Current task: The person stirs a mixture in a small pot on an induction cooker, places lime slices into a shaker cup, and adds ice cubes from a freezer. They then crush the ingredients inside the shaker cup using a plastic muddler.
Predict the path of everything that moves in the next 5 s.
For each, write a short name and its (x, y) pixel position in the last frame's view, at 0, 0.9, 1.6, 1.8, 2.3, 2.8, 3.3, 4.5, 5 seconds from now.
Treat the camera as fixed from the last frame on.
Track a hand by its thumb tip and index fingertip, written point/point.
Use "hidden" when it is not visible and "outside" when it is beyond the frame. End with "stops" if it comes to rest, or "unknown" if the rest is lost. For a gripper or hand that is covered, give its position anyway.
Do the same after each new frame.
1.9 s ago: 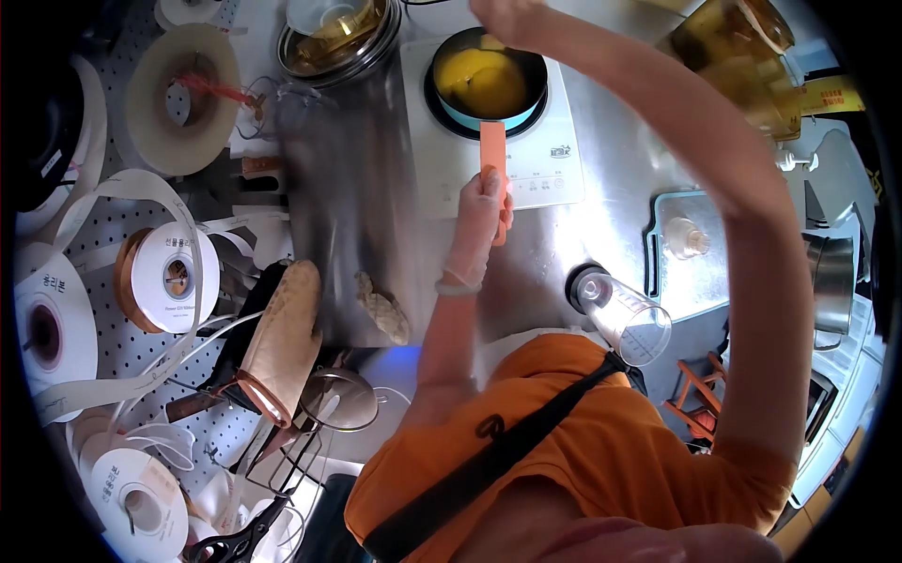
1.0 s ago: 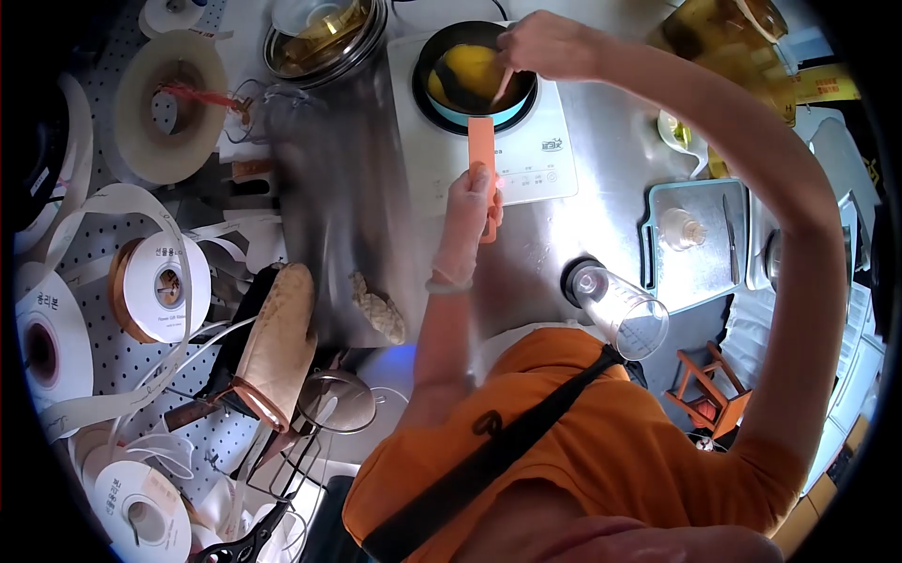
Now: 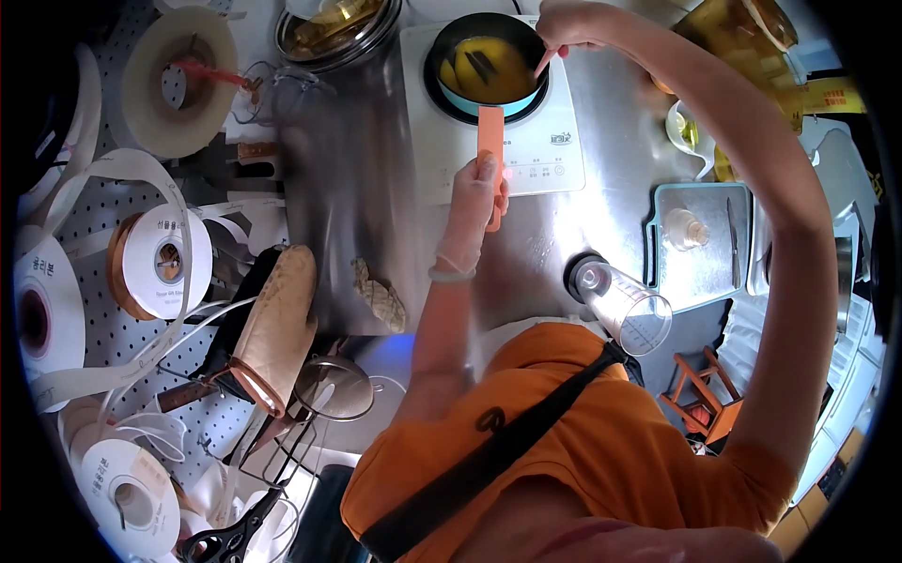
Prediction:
pink-handled silicone spatula: (543, 63) hidden (535, 96) (558, 96) (569, 80) (542, 99) (487, 124) (513, 142) (513, 142)
plastic measuring cup of lime slices: (688, 129) (688, 129) (688, 129) (688, 129) (688, 129) (688, 129) (688, 129) (667, 113) (676, 204)
handful of lime slices: hidden hidden hidden hidden hidden hidden hidden (684, 128) (713, 235)
left hand: (491, 154)/(506, 174) (490, 153)/(503, 173) (490, 167)/(505, 175) (489, 165)/(505, 170) (489, 166)/(503, 170) (467, 179)/(488, 181) (424, 259)/(440, 247) (554, 363)/(544, 348) (743, 293)/(764, 269)
right hand: (544, 48)/(557, 49) (534, 93)/(531, 91) (584, 103)/(574, 100) (619, 103)/(605, 99) (607, 85)/(609, 89) (581, 137)/(576, 123) (506, 204)/(505, 199) (689, 156)/(694, 148) (733, 266)/(724, 246)

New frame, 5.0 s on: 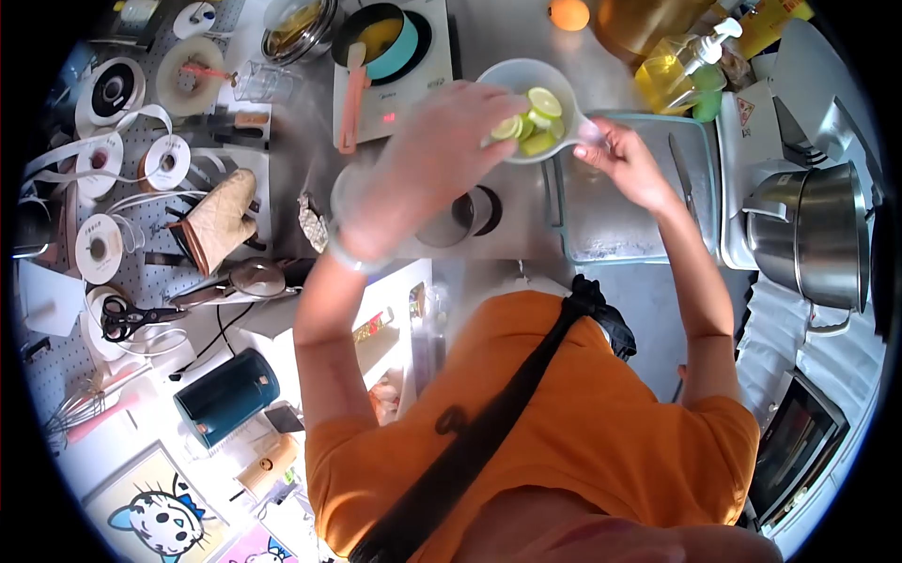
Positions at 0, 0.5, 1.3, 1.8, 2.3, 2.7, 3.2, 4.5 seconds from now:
plastic measuring cup of lime slices: (527, 111) (505, 146) (527, 116) (539, 125) (546, 128) (526, 151) (523, 160) (559, 138)
handful of lime slices: (538, 120) (533, 153) (407, 148) (447, 212) (452, 214) hidden hidden hidden
left hand: (505, 141)/(523, 101) (514, 159)/(535, 137) (406, 167)/(401, 121) (434, 228)/(443, 190) (446, 230)/(448, 191) (495, 171)/(512, 137) (505, 164)/(523, 142) (434, 202)/(430, 156)
right hand: (573, 150)/(570, 135) (548, 200)/(554, 181) (568, 172)/(570, 152) (581, 190)/(595, 168) (585, 196)/(599, 174) (563, 219)/(577, 193) (558, 221)/(572, 200) (600, 200)/(604, 186)

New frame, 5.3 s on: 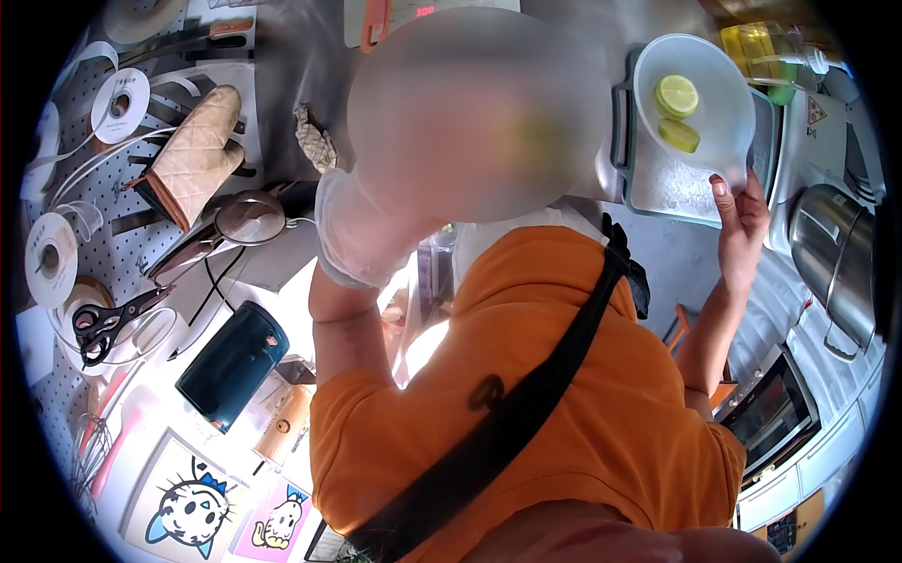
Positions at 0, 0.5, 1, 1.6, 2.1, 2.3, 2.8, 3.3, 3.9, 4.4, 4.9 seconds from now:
plastic measuring cup of lime slices: (692, 101) (681, 112) (682, 3) outside outside outside outside outside outside outside hidden
stainless steel freezer door: hidden hidden hidden hidden hidden hidden (704, 189) (713, 262) (724, 275) (709, 259) (709, 259)
left hand: (529, 158)/(536, 96) (662, 154)/(687, 85) (618, 83)/(611, 10) (348, 188)/(381, 222) (409, 309)/(389, 207) (474, 338)/(459, 262) (531, 392)/(531, 365) (695, 355)/(703, 345) (693, 220)/(689, 214) (656, 187)/(654, 183) (649, 210)/(648, 204)
right hand: (715, 183)/(720, 164) (690, 188)/(697, 164) (712, 59)/(709, 64) (704, 49)/(726, 34) (687, 244)/(695, 238) (659, 230)/(687, 222) (645, 223)/(666, 209) (681, 361)/(698, 354) (718, 364)/(730, 371) (684, 181)/(694, 174) (678, 132)/(681, 121)

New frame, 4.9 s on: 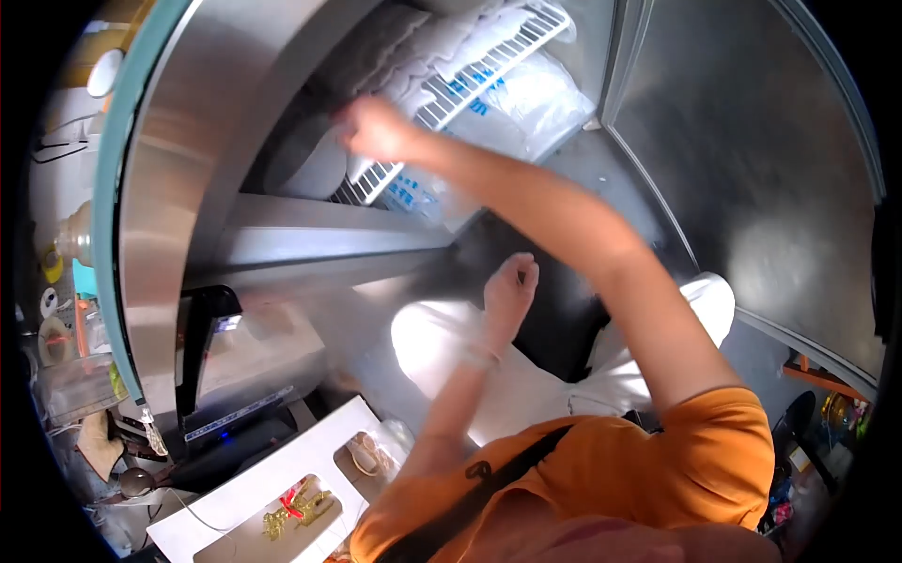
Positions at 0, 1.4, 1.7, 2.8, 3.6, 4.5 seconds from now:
translucent plastic ice scoop cup: (307, 158) (469, 170) (449, 174) (465, 176) (457, 168) (447, 171)
plastic ice bag with blue print: (500, 127) (470, 144) (467, 141) (465, 153) (470, 151) (470, 147)
left hand: (534, 270)/(527, 262) (462, 194)/(469, 203) (438, 191)/(445, 193) (448, 209)/(451, 211) (453, 211)/(457, 216) (449, 201)/(451, 206)
right hand: (340, 139)/(335, 122) (491, 147)/(488, 144) (472, 165)/(471, 161) (490, 170)/(491, 171) (488, 161)/(479, 155) (470, 176)/(469, 176)

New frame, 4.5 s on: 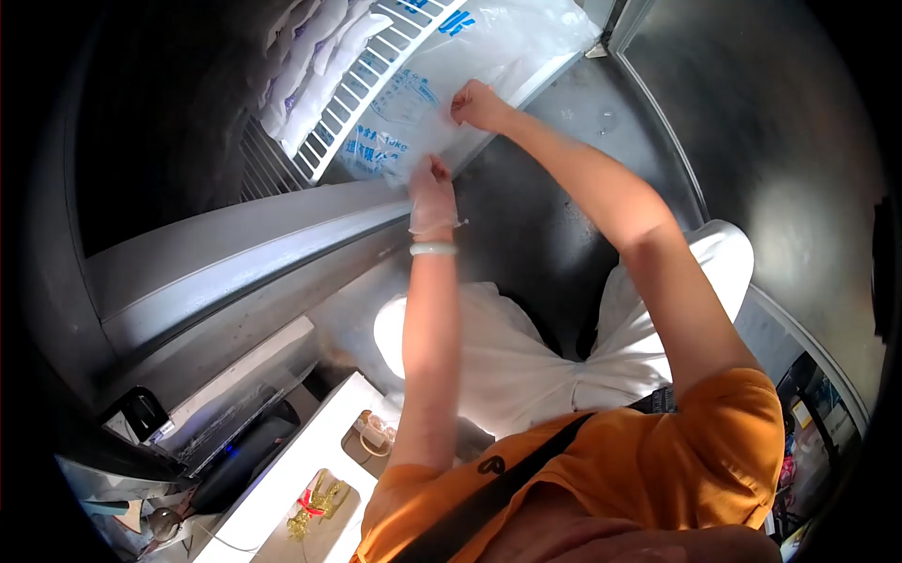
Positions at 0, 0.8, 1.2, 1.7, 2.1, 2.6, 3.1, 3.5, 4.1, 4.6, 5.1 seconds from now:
translucent plastic ice scoop cup: (420, 117) (472, 93) (497, 89) (465, 96) (430, 115) (454, 96) (520, 101) (618, 175) hidden hidden hidden
plastic ice bag with blue print: (448, 84) (460, 84) (467, 85) (460, 86) (457, 85) (460, 85) (457, 76) (467, 55) hidden hidden hidden
left hand: (427, 155)/(430, 161) (417, 148)/(435, 155) (428, 137)/(451, 146) (436, 135)/(440, 140) (446, 146)/(449, 153) (446, 146)/(450, 153) (438, 128)/(445, 131) (457, 207)/(476, 204) outside unknown
right hand: (450, 120)/(450, 120) (514, 91)/(507, 84) (545, 99)/(537, 92) (493, 68)/(491, 65) (458, 104)/(458, 109) (491, 94)/(485, 86) (571, 116)/(562, 109) (695, 227)/(686, 202) unknown

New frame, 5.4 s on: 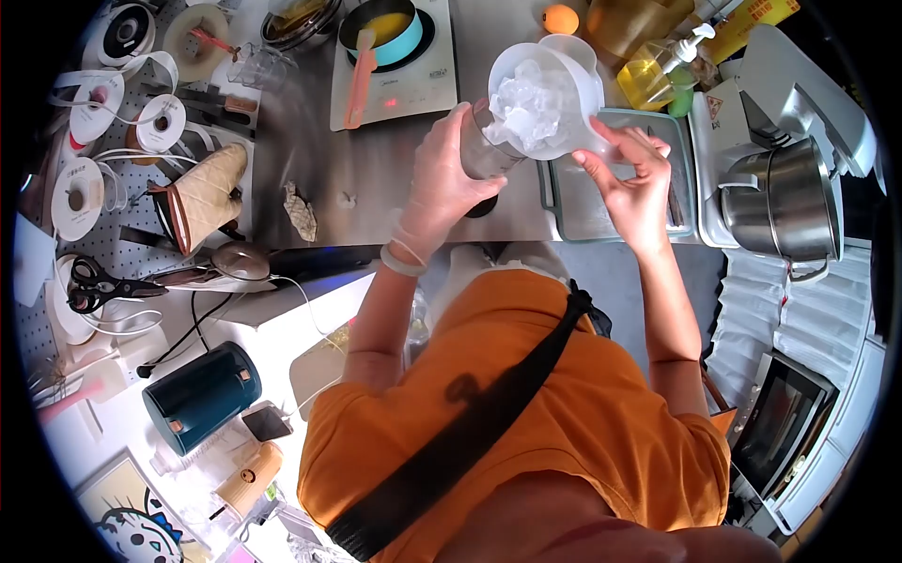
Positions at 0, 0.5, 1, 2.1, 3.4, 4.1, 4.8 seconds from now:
clear shaker cup with black base: (486, 149) (494, 152) (492, 165) (459, 192) (464, 181) stops
translucent plastic ice scoop cup: (541, 100) (546, 111) (545, 117) (511, 133) stops
left hand: (502, 174)/(471, 105) (512, 184)/(477, 116) (509, 197)/(471, 132) (493, 212)/(430, 174) (437, 237)/(387, 202) (413, 244)/(377, 211) (629, 288)/(638, 262)
right hand: (574, 159)/(589, 126) (583, 167)/(597, 135) (580, 178)/(596, 147) (527, 160)/(534, 156) (521, 137)/(527, 131) (538, 170)/(545, 160) (751, 261)/(759, 265)

